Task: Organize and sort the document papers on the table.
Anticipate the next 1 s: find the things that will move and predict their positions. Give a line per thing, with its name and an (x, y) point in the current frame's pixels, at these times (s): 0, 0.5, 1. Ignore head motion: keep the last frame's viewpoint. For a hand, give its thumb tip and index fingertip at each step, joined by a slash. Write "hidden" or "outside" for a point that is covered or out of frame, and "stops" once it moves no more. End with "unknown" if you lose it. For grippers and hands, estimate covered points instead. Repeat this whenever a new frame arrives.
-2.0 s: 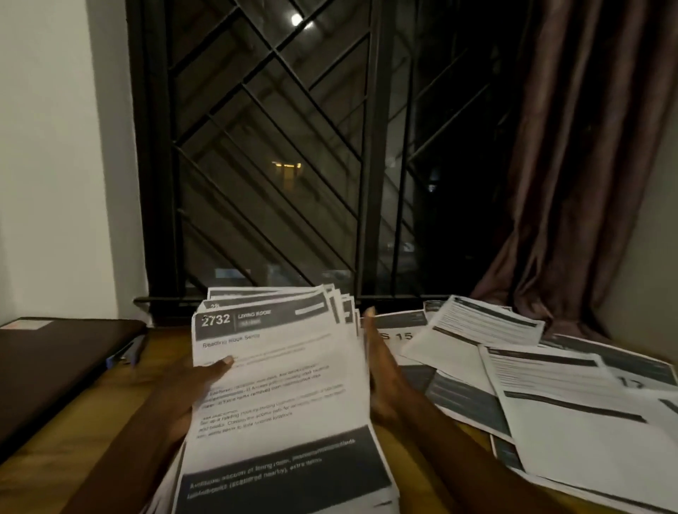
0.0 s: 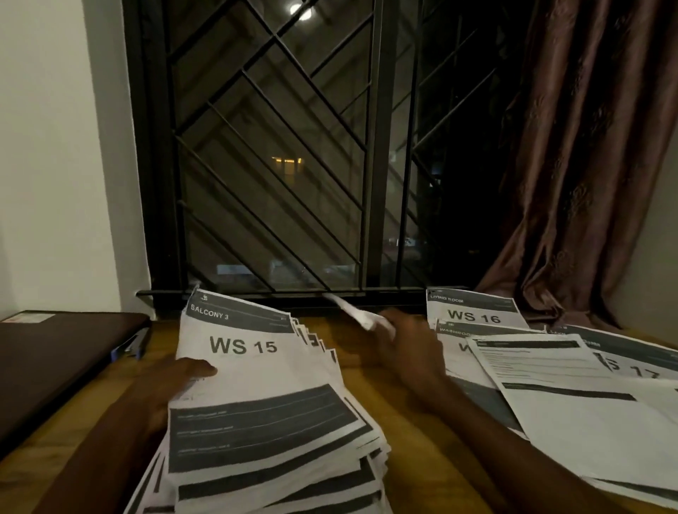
stack of printed papers: (270, 424) (283, 422) (297, 417)
WS 10 Washroom sheet: (468, 371) (468, 371) (455, 357)
Post-Meal Dining Table text sheet: hidden (274, 380) (293, 402)
left hand: (217, 371)/(209, 364) (241, 371)/(236, 366) (254, 367)/(250, 366)

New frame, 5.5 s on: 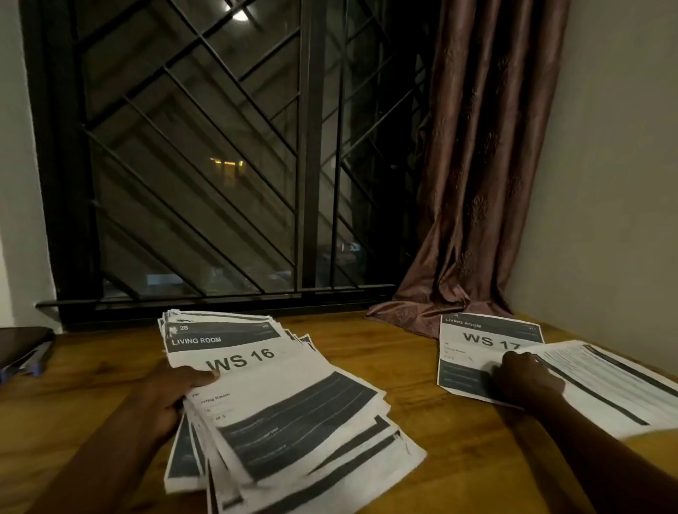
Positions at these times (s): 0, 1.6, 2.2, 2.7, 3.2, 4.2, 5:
stack of printed papers: (281, 419) hidden hidden (289, 442) (270, 395) (228, 290) (235, 312)
WS 17 Living Room sheet: (487, 355) (487, 355) (471, 359) (299, 374) (247, 361) (215, 310) (217, 336)
WS 16 Living Room sheet: (270, 392) hidden hidden (272, 459) hidden hidden hidden
white text sheet with thin dark bands: (599, 387) hidden hidden (240, 408) hidden hidden hidden
right hand: (485, 373)/(508, 373) (347, 334)/(358, 327) (410, 363)/(419, 350) (235, 387)/(257, 370) (311, 341)/(343, 336) (267, 261)/(288, 242) (285, 204)/(297, 194)

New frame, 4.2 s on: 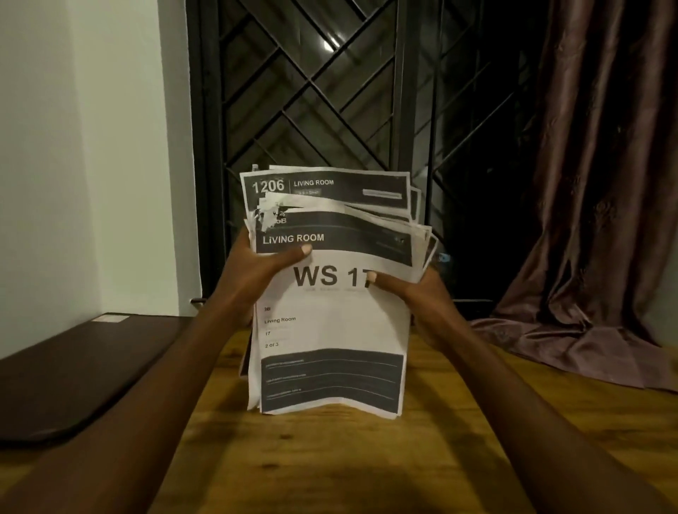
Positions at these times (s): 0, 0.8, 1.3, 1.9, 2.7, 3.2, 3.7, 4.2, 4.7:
stack of printed papers: (334, 297) (342, 316) (333, 327) (338, 327) (349, 317) (348, 318) (347, 378) (342, 374) (344, 388)
WS 17 Living Room sheet: (334, 313) (338, 333) (330, 329) (336, 317) (350, 325) (348, 325) (347, 375) (341, 371) (343, 382)
left hand: (314, 253)/(285, 228) (304, 222)/(293, 156) (306, 198)/(296, 181) (301, 281)/(297, 263) (311, 247)/(294, 217) (307, 265)/(311, 254) (314, 362)/(315, 348) (298, 345)/(306, 343) (315, 368)/(310, 346)
right hand: (367, 273)/(384, 255) (385, 224)/(395, 213) (386, 233)/(392, 212) (387, 244)/(383, 243) (390, 264)/(401, 235) (383, 274)/(391, 263) (379, 353)/(379, 337) (378, 366)/(376, 331) (385, 354)/(397, 342)

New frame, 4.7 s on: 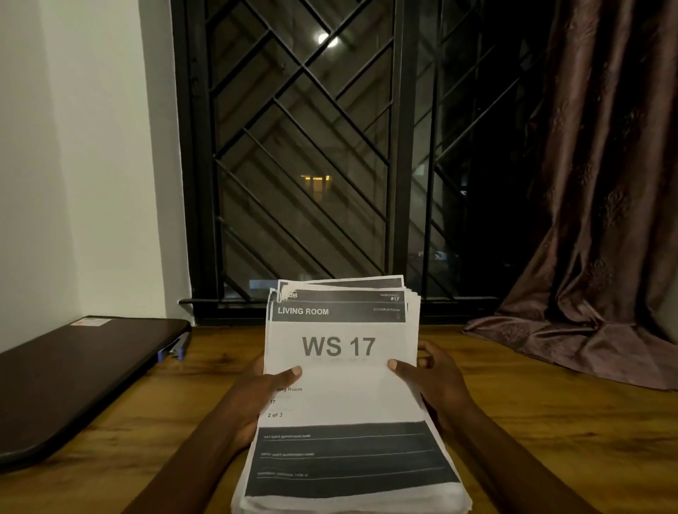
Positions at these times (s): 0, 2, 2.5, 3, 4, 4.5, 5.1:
stack of printed papers: (344, 397) hidden hidden (325, 404) (162, 342) (279, 382) (322, 403)
WS 17 Living Room sheet: (344, 394) (527, 428) (580, 415) (548, 408) stops
WS 16 Living Room sheet: hidden hidden hidden hidden (170, 331) (273, 378) (339, 379)
white text sheet with thin dark bands: hidden hidden hidden (336, 399) (275, 413) (230, 414) (175, 417)
right hand: (389, 359)/(401, 345) (469, 385)/(482, 361) (478, 378)/(490, 362) (377, 362)/(382, 348) (330, 374)/(326, 360) (349, 321)/(333, 345) (387, 343)/(387, 339)

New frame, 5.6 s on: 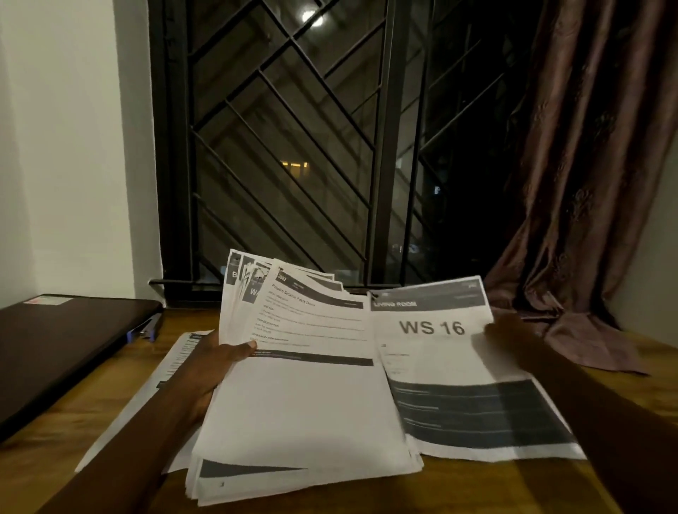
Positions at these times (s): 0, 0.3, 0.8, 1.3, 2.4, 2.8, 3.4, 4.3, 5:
stack of printed papers: (302, 382) (308, 386) (307, 376) (298, 383) (233, 355) (302, 374) (301, 384) stops
WS 16 Living Room sheet: (456, 371) (509, 380) (512, 384) (512, 384) (512, 384) (512, 384) (512, 384) hidden hidden
WS 10 Washroom sheet: hidden hidden hidden hidden (209, 350) (301, 349) (474, 349) (504, 381) (504, 381)
white text sheet with thin dark bands: (309, 371) (317, 375) (312, 369) (329, 356) (136, 405) stops
Post-Meal Dining Table text sheet: hidden hidden hidden hidden hidden hidden (306, 380) (300, 371) (316, 370)
left hand: (256, 343)/(256, 330) (261, 344)/(260, 330) (259, 340)/(259, 327) (258, 331)/(257, 326) (182, 326)/(189, 319) (259, 330)/(265, 315) (256, 347)/(256, 334) (253, 334)/(254, 318) (257, 337)/(261, 321)
right hand: (487, 329)/(486, 328) (522, 327)/(552, 323) (421, 325)/(435, 327) (389, 317)/(392, 320) (320, 303)/(311, 323) (357, 327)/(368, 327) (506, 329)/(515, 326) (396, 317)/(398, 326) (370, 337)/(372, 325)

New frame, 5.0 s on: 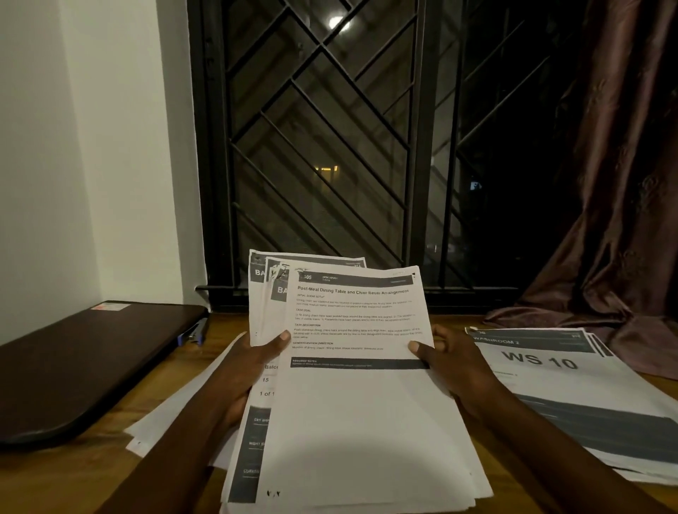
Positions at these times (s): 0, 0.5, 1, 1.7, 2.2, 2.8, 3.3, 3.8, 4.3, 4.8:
stack of printed papers: (339, 387) (210, 310) (255, 330) (346, 389) (331, 380) (332, 384) (310, 380) (257, 349) (355, 396) (359, 394)
WS 15 Balcony sheet: hidden (213, 313) (245, 330) (365, 365) (467, 381) (606, 403) stops
2732 Living Room sheet: hidden hidden hidden hidden (336, 382) (338, 387) (420, 356) (424, 392) (506, 442) (506, 442)
WS 12 Kitchen sheet: hidden hidden hidden hidden hidden hidden (305, 374) (262, 349) (366, 382) (375, 389)
Post-Meal Dining Table text sheet: (362, 382) (439, 311) (274, 427) (166, 425) stops
left hand: (299, 343)/(301, 326) (175, 310)/(182, 315) (200, 312)/(210, 310) (300, 338)/(307, 322) (288, 341)/(290, 328) (290, 339)/(287, 322) (269, 339)/(268, 330) (225, 315)/(226, 319) (304, 338)/(309, 324) (315, 347)/(311, 327)
right hand: (412, 343)/(413, 330) (477, 318)/(482, 313) (340, 371)/(339, 361) (414, 335)/(413, 342) unknown

